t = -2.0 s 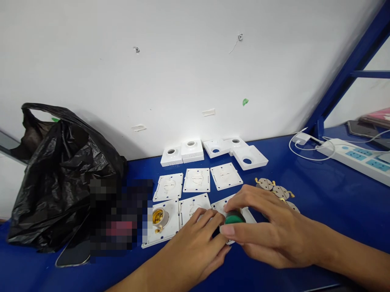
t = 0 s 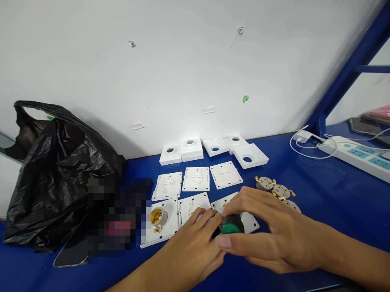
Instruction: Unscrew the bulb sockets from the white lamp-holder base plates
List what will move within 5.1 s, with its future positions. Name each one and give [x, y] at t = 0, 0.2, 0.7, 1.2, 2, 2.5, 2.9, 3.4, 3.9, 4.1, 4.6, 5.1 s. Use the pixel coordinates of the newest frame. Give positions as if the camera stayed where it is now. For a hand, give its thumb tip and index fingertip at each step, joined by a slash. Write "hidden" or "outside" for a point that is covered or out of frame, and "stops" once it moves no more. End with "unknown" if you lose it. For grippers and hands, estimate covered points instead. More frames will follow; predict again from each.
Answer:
green and black screwdriver: [232, 226] [232, 227] [232, 229] [232, 233] [232, 241] [232, 244] [232, 244] [237, 217] [239, 194] [237, 190] [243, 195] [244, 200]
left hand: [226, 245]/[234, 236] [225, 245]/[233, 238] [220, 246]/[226, 246] [222, 246]/[231, 240] unknown
right hand: [235, 245]/[219, 244] [236, 249]/[221, 245] [235, 245]/[220, 246] [231, 245]/[207, 266] [230, 240]/[229, 245] [227, 240]/[224, 245] [225, 250]/[226, 248] [239, 233]/[223, 236] [238, 208]/[233, 188] [241, 197]/[231, 177] [243, 205]/[239, 187] [242, 210]/[236, 198]

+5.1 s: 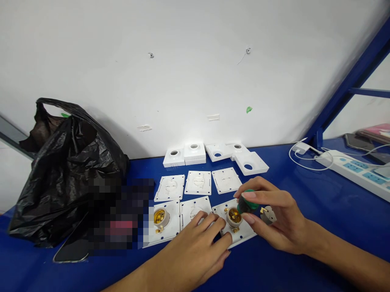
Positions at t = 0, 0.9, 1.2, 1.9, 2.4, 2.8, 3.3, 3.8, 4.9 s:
green and black screwdriver: [249, 203] [244, 210] [240, 216] [238, 223] [238, 224] [238, 227] [237, 233] [234, 237] [236, 248]
left hand: [227, 254]/[227, 248] [228, 254]/[230, 244] [227, 250]/[230, 243] [222, 249]/[228, 244] [223, 249]/[227, 246] [225, 253]/[227, 249] [226, 252]/[230, 242] [229, 254]/[232, 240] [228, 253]/[232, 238]
right hand: [245, 213]/[244, 199] [244, 218]/[236, 209] [245, 228]/[230, 232] [242, 239]/[226, 241] [241, 239]/[224, 240] [241, 239]/[225, 243] [232, 246]/[216, 250] [223, 247]/[229, 241] [235, 235]/[231, 247]

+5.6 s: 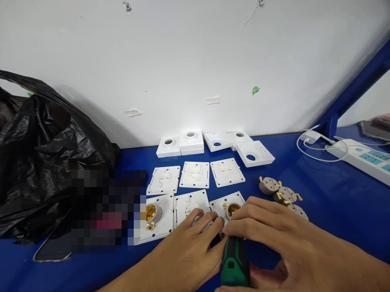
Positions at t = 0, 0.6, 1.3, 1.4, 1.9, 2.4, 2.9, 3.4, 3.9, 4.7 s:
green and black screwdriver: [235, 260] [235, 262] [234, 263] [234, 263] [234, 264] [233, 265] [233, 265] [232, 263] [229, 266] [248, 224]
left hand: [226, 252]/[229, 235] [226, 253]/[229, 236] [228, 252]/[230, 235] [227, 255]/[231, 236] [230, 255]/[230, 236] [230, 256]/[230, 237] [229, 257]/[226, 241] [228, 256]/[225, 238] [225, 261]/[226, 240] [227, 256]/[231, 238]
right hand: [231, 244]/[224, 241] [230, 250]/[227, 247] [237, 255]/[229, 251] [240, 252]/[230, 251] [232, 253]/[225, 249] [228, 256]/[222, 246] [227, 257]/[223, 247] [241, 254]/[224, 246] [233, 260]/[221, 258] [243, 224]/[228, 224]

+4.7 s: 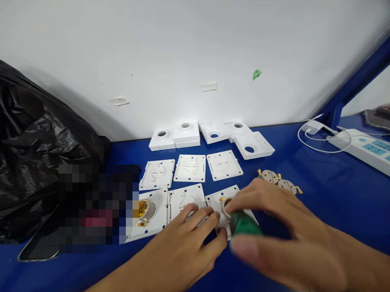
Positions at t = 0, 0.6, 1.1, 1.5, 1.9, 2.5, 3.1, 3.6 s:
green and black screwdriver: [244, 226] [265, 196] [260, 186] [254, 191] [252, 183] [251, 192] [242, 200] [264, 191]
left hand: [221, 251]/[226, 234] [218, 248]/[222, 236] [217, 248]/[219, 241] stops
right hand: [238, 226]/[221, 227] [250, 207]/[281, 186] [249, 174]/[268, 159] [245, 198]/[255, 177] [243, 191]/[248, 162] [247, 201]/[243, 182] [246, 219]/[239, 201] [261, 206]/[285, 185]

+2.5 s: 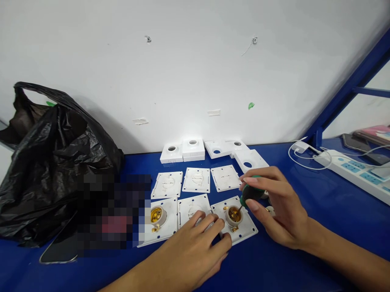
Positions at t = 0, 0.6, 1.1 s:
green and black screwdriver: [251, 192] [245, 197] [260, 190]
right hand: [249, 202]/[246, 183] [248, 214]/[244, 193] [259, 204]/[269, 182]

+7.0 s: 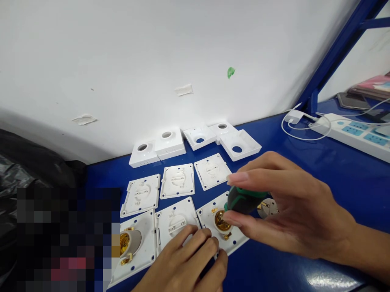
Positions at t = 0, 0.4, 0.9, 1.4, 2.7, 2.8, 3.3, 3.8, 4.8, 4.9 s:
green and black screwdriver: [244, 200] [248, 195] [227, 200] [224, 209] [240, 229] [227, 213] [229, 223] [223, 228] [233, 222] [227, 221]
left hand: [222, 264]/[226, 256] [223, 258]/[224, 254] [219, 259]/[225, 254] [218, 255]/[224, 253] [225, 262]/[232, 255] [223, 263]/[231, 257] [221, 264]/[232, 260] [220, 260]/[231, 257] [217, 261]/[229, 258] [216, 262]/[229, 260]
right hand: [228, 214]/[224, 190] [222, 213]/[235, 187] [229, 223]/[195, 197] [220, 235]/[220, 203] [235, 272]/[217, 238] [233, 228]/[203, 216] [228, 256]/[203, 221] [234, 264]/[186, 243] unknown

